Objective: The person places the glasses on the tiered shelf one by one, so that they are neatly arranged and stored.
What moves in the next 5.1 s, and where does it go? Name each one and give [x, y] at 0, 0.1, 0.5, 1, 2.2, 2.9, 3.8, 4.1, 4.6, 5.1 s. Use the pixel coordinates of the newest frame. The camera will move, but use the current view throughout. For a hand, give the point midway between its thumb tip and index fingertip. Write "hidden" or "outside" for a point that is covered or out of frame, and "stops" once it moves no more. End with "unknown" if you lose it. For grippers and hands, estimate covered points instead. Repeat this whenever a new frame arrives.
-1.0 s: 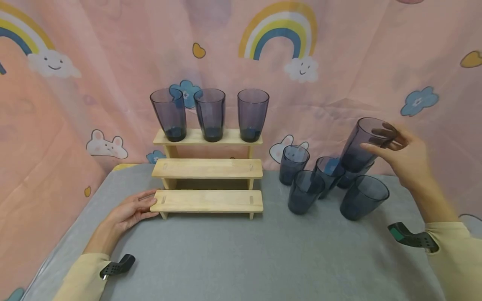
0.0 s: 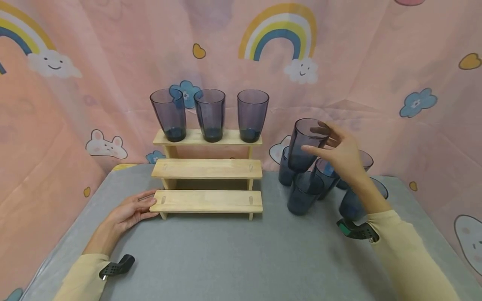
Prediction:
dark blue translucent glass: [307, 145] [301, 146] [278, 148] [248, 154] [169, 150] stops
right hand: [316, 134] [310, 135] [286, 136] [256, 144] [178, 140] [175, 140] [210, 155] [241, 155] [297, 159] [361, 171]

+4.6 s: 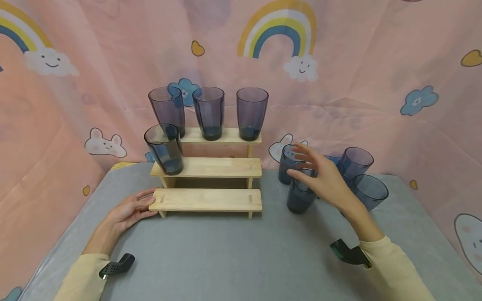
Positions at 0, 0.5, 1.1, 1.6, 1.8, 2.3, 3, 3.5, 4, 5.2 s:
dark blue translucent glass: [366, 194] [366, 194] [362, 197] [363, 197] [367, 194] [374, 180] [357, 166] [320, 155] [290, 154] [222, 152]
right hand: [297, 157] [361, 169] [372, 185] [373, 186] [377, 184] [382, 170] [365, 156] [327, 145] [296, 143] [229, 141]

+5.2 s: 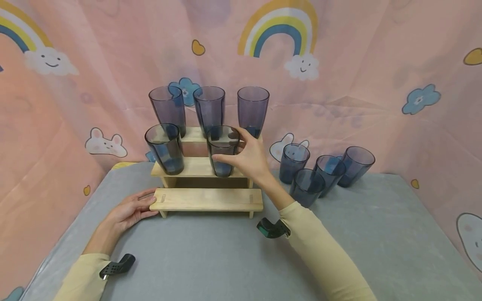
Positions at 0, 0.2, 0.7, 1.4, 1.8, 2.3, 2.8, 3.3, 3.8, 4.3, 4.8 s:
dark blue translucent glass: [223, 151] [216, 150] [210, 150] stops
dark blue translucent glass: [355, 166] [355, 166] [355, 166] [355, 166] [355, 166] [355, 166] [355, 166] [356, 169] [368, 174] [374, 164] [369, 153]
right hand: [230, 141] [222, 140] [218, 139] [244, 138] [295, 135] [361, 145] [365, 162] [364, 163] [376, 170] [382, 160] [372, 153]

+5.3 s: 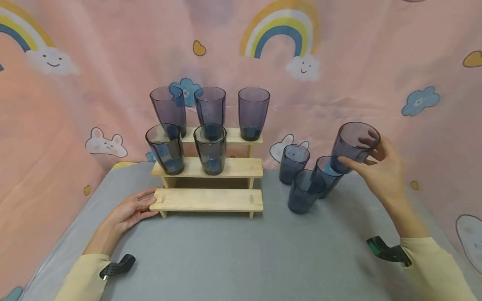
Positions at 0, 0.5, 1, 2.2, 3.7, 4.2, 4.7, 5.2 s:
dark blue translucent glass: [354, 147] [322, 144] [288, 145] [254, 150] stops
dark blue translucent glass: [328, 176] [328, 176] [328, 176] [328, 176] [328, 176] [334, 181] [354, 180] [362, 176]
right hand: [358, 145] [326, 142] [295, 142] [267, 143] [334, 171] [341, 175] [362, 177] [369, 173]

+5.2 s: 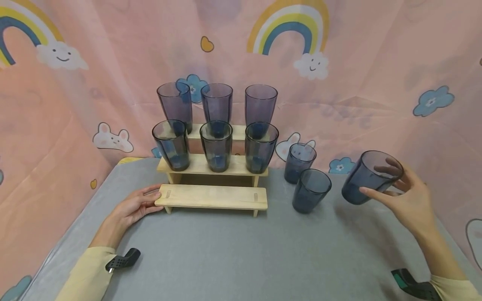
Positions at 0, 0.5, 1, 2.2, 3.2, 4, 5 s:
dark blue translucent glass: [371, 177] [364, 174] [329, 172] [238, 183] [182, 183] [169, 184] [169, 182]
right hand: [378, 174] [370, 172] [336, 170] [246, 180] [193, 179] [182, 180] [251, 174]

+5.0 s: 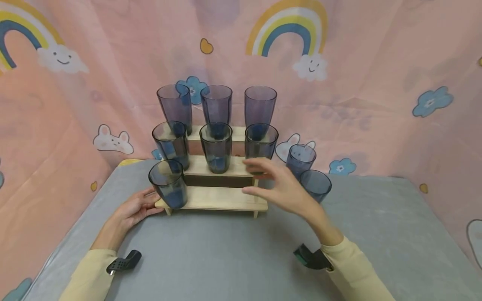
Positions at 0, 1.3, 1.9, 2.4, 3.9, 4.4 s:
dark blue translucent glass: [314, 187] [312, 192] [310, 191] [293, 189] [222, 184] [216, 185]
right hand: [251, 176] [320, 186] [317, 186] [301, 184] [230, 179] [224, 180]

